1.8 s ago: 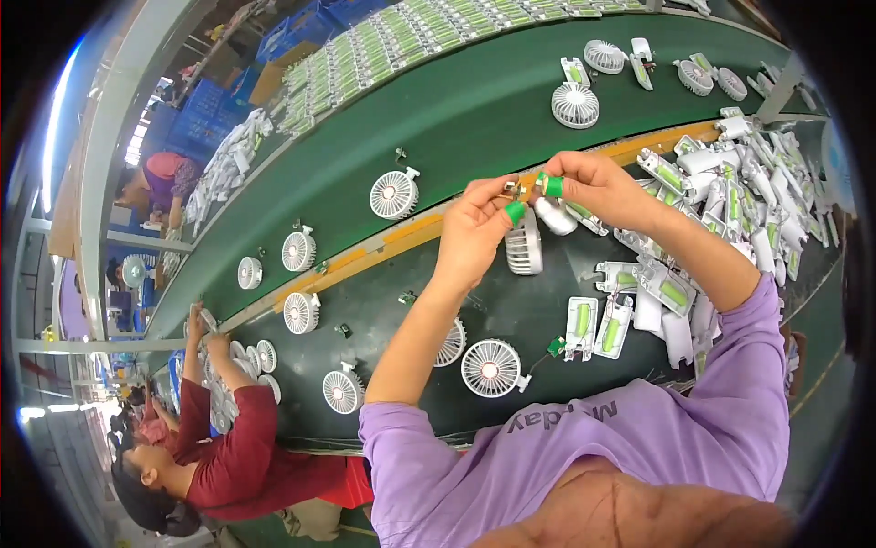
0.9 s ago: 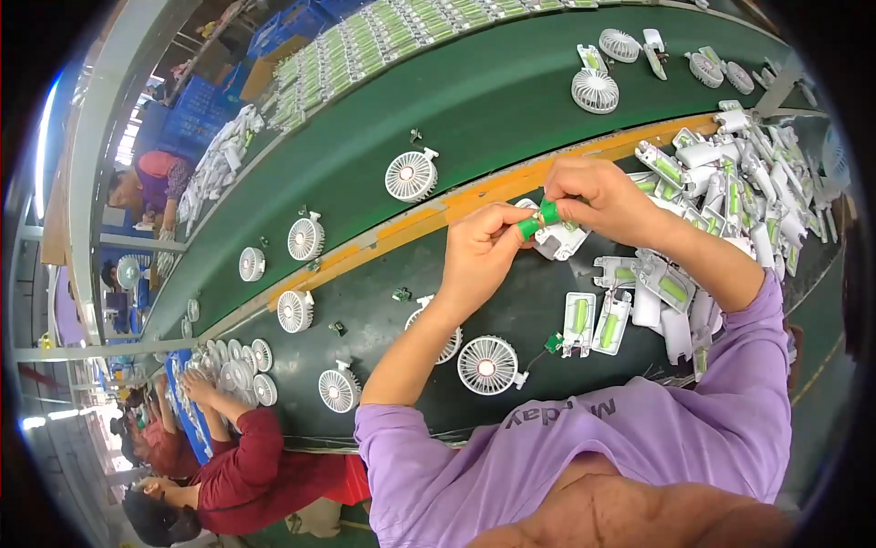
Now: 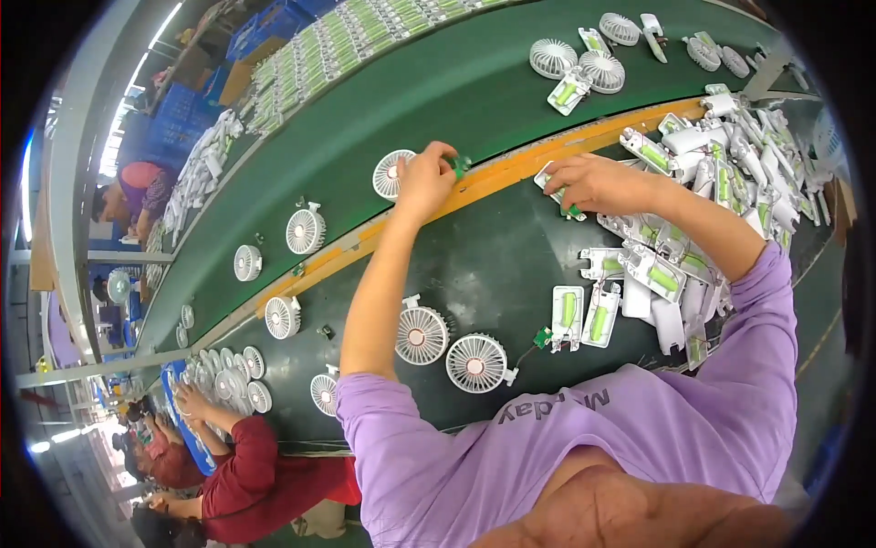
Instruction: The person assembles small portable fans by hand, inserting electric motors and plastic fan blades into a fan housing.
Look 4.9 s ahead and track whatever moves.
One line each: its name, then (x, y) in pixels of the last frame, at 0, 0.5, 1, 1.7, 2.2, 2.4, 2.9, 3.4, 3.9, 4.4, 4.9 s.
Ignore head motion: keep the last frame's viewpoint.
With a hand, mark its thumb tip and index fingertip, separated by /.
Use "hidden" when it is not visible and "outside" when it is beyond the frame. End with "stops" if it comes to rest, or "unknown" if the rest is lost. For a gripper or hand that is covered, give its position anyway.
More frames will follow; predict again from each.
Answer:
white round fan head: (394, 174) (446, 166) (463, 163) (475, 175) (492, 188) (493, 191) (500, 208) (508, 126) stops
white handle shell with green battery: (557, 188) (535, 243) (532, 257) (540, 209) (549, 221) (551, 225) (535, 172) (516, 67) stops
white round fan head: (305, 230) (305, 230) (305, 230) (305, 230) (305, 230) (305, 230) (305, 230) (375, 177) (375, 185) (468, 178) (504, 254)
white handle shell with green battery: hidden hidden hidden hidden hidden hidden hidden (621, 217) (603, 205) (545, 197) (553, 218)
left hand: (442, 174)/(444, 162) (467, 191)/(466, 173) (470, 203)/(470, 185) (491, 207)/(492, 192) (502, 219)/(508, 203) (505, 225)/(513, 209) (489, 164)/(494, 157) (419, 173)/(407, 153) (419, 175)/(416, 162) (466, 192)/(462, 178) (503, 200)/(502, 183)
right hand: (583, 211)/(571, 210) (554, 205)/(534, 191) (528, 255)/(516, 250) (535, 192)/(522, 188) (541, 199)/(538, 194) (543, 207)/(544, 200) (533, 144)/(527, 140) (616, 193)/(609, 187) (578, 166)/(574, 172) (536, 170)/(517, 151) (536, 187)/(527, 184)

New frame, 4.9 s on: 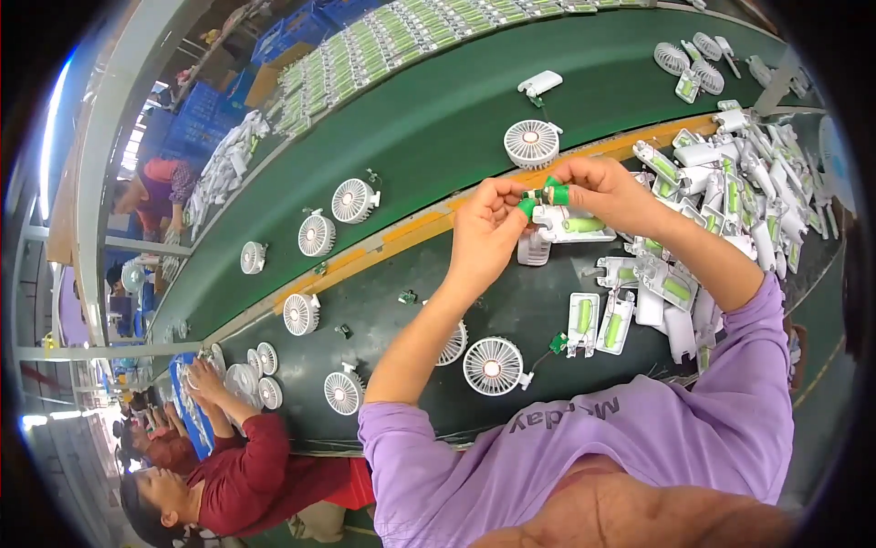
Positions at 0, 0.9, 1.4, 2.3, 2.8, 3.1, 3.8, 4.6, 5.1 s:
white round fan head: (534, 247) (598, 252) (607, 262) (575, 251) (589, 251) (595, 243) (583, 158) (646, 102) (646, 102)
white handle shell with green battery: (575, 225) (705, 226) (695, 240) (644, 233) (657, 228) (662, 218) (610, 107) (685, 94) (685, 94)
white round fan head: (353, 200) (353, 200) (353, 200) (353, 200) (353, 200) (353, 200) (437, 151) (445, 172) (487, 200)
white handle shell with green battery: hidden hidden hidden hidden hidden hidden hidden (670, 174) (632, 208)
left hand: (528, 206)/(527, 191) (536, 229)/(541, 210) (536, 233)/(540, 222) (540, 227)/(543, 214) (554, 235)/(560, 225) (556, 238)/(561, 230) (498, 137)/(493, 124) (494, 175)/(495, 167) (550, 192)/(552, 177)
right hand: (560, 195)/(551, 192) (564, 217)/(562, 214) (553, 224)/(563, 235) (584, 227)/(575, 223) (592, 225)/(588, 217) (587, 227)/(586, 219) (563, 107)/(571, 114) (621, 159)/(611, 150) (576, 194)/(570, 193)

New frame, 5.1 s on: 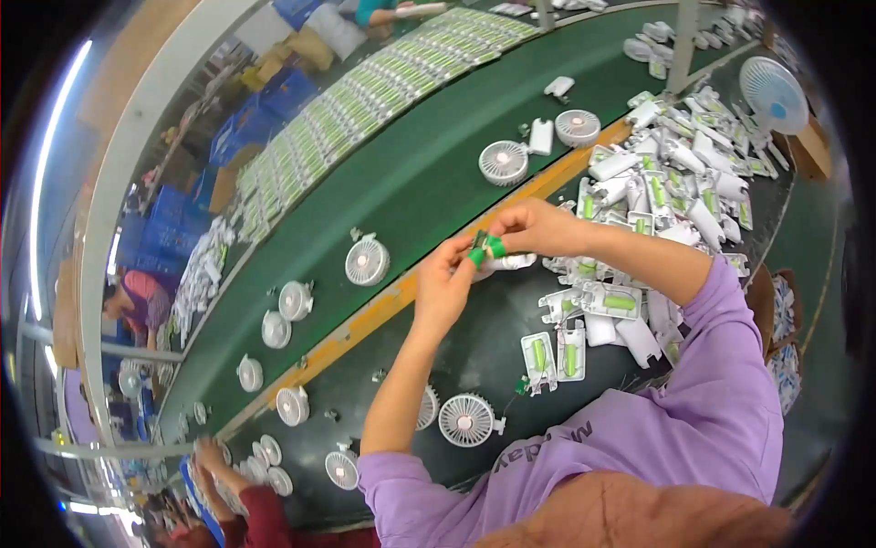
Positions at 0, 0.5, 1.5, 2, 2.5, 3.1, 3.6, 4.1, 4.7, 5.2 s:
white round fan head: (426, 266) (468, 301) (468, 299) (479, 293) (505, 174) (577, 116) stops
white handle shell with green battery: (511, 260) (488, 262) (498, 264) (509, 267) (518, 151) (610, 114) stops
white round fan head: (367, 262) (367, 262) (367, 262) (367, 262) (433, 201) (384, 253) hidden hidden (474, 267) (480, 276)
white handle shell with green battery: hidden hidden hidden hidden (555, 224) (535, 233) (502, 173) (494, 232) (494, 251) (495, 252)
left hand: (475, 253)/(474, 238) (476, 260)/(472, 240) (483, 262)/(487, 251) (490, 267)/(494, 260) (460, 204)/(444, 188) (423, 237)/(423, 220) (436, 239)/(433, 229) (468, 238)/(460, 215) (470, 240)/(473, 224) (481, 245)/(485, 235)
right hand: (497, 248)/(493, 248) (499, 237)/(495, 236) (512, 242)/(509, 236) (517, 251)/(523, 243) (527, 129)/(530, 129) (539, 205)/(544, 204) (513, 156)/(505, 158) (503, 201)/(495, 206) (510, 224)/(495, 220) (514, 229)/(513, 221)

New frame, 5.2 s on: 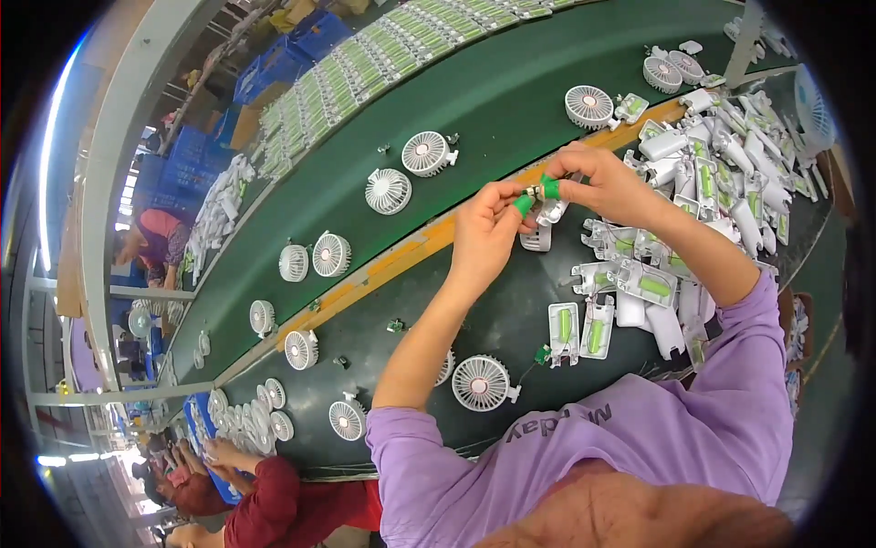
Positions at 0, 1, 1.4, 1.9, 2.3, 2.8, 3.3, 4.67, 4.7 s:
white round fan head: (537, 236) (561, 155) (576, 80) stops
white handle shell with green battery: (552, 211) (576, 111) (611, 77) stops
white round fan head: (426, 153) (426, 153) (437, 140) (470, 149) (483, 155) (492, 160) (470, 211) (449, 239) (449, 239)
white handle shell with green battery: hidden hidden hidden (593, 177) (519, 218) stops
white round fan head: (387, 190) (387, 190) (387, 190) (387, 190) (387, 190) (387, 190) (387, 190) (470, 170) (469, 171)
white handle shell with green battery: hidden hidden hidden hidden (578, 215) (577, 217) (585, 181) (554, 166) (556, 167)
left hand: (521, 201)/(527, 190) (502, 141)/(503, 122) (464, 154)/(461, 148) (478, 171)/(475, 156) (477, 174)/(474, 156) (482, 182)/(480, 162) (448, 247)/(447, 230) (502, 167)/(502, 149) (504, 167)/(505, 147)
right hand: (560, 189)/(558, 181) (554, 99)/(560, 103) (656, 119)/(650, 107) (622, 172)/(603, 156) (607, 155)/(593, 144) (609, 212)/(587, 215) (608, 178)/(596, 168) (570, 145)/(560, 143) (571, 141)/(561, 140)

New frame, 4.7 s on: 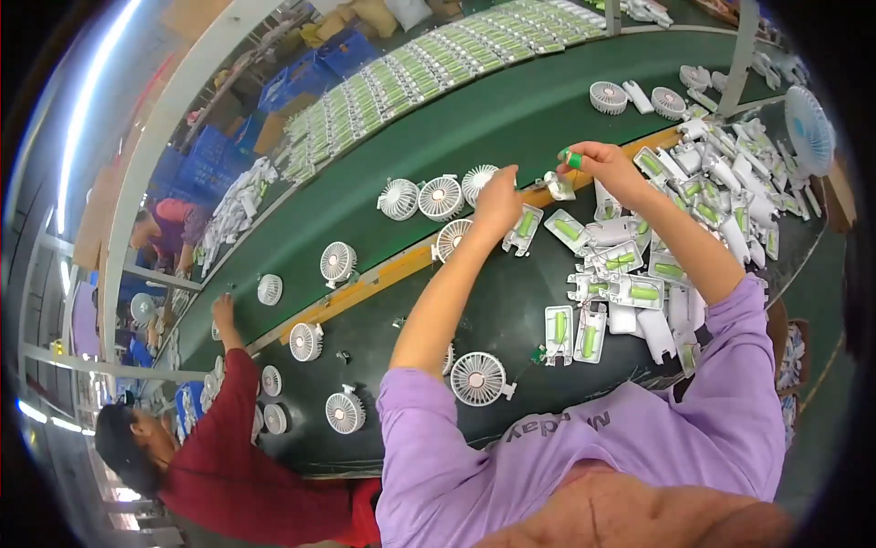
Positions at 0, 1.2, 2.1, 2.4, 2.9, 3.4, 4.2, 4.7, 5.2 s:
white round fan head: (480, 185) hidden hidden hidden (585, 130) (615, 95) stops
white handle shell with green battery: (557, 185) (559, 200) (602, 227) (603, 231) (594, 116) stops
white round fan head: (441, 197) (441, 197) (441, 197) (441, 197) (525, 153) (466, 194) (524, 203) (582, 215) (595, 240)
white handle shell with green battery: hidden hidden hidden hidden hidden hidden (600, 213) (607, 213) (618, 227)
left hand: (512, 185)/(513, 167) (548, 190)/(550, 178) (585, 214)/(593, 206) (592, 218)/(599, 216) (537, 163)/(530, 139) (515, 182)/(517, 173) (556, 185)/(556, 171) (569, 192)/(570, 182) (587, 201)/(593, 195)
right hand: (571, 162)/(563, 162) (577, 184)/(571, 182) (610, 204)/(611, 204) (614, 209)/(621, 210) (600, 93)/(595, 93) (607, 224)/(599, 220) (596, 176)/(583, 167) (607, 188)/(600, 180) (611, 195)/(612, 198)

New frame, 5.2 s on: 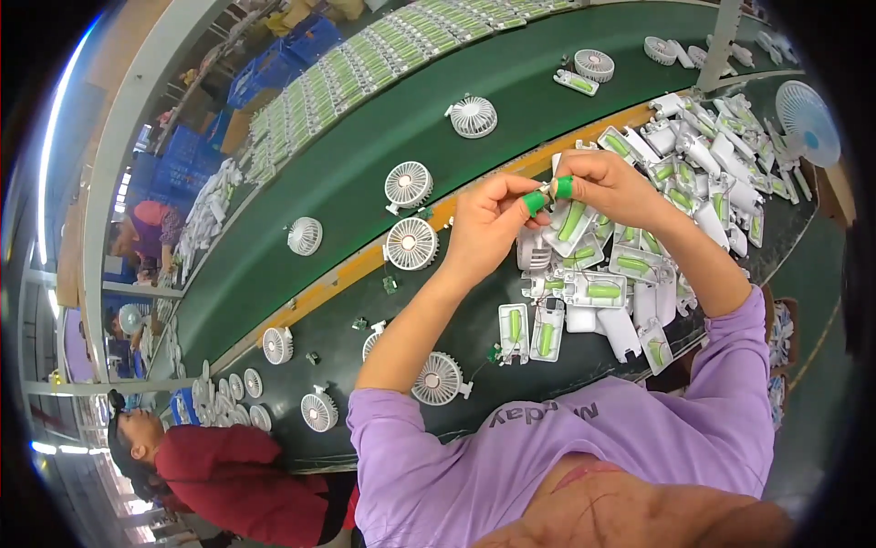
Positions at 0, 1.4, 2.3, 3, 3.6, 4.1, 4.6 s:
white round fan head: (534, 248) (586, 84) stops
white handle shell with green battery: (571, 223) (603, 118) stops
white round fan head: (474, 116) (451, 181) (372, 273) (470, 314) (483, 277) (514, 276) (514, 280)
white handle shell with green battery: hidden hidden (500, 192) (559, 239) (520, 241) (545, 250) (551, 255)
left hand: (534, 198)/(541, 190) (470, 164)/(454, 142) (414, 219)/(407, 202) (482, 237)/(471, 212) (483, 224)/(484, 207) (504, 236)/(509, 225) (509, 241)/(514, 227)
right hand: (561, 190)/(565, 191) (605, 149)/(607, 149) (513, 162)/(507, 164) (543, 205)/(534, 200) (512, 212)/(510, 211) (536, 223)/(535, 218) (548, 228)/(542, 219)

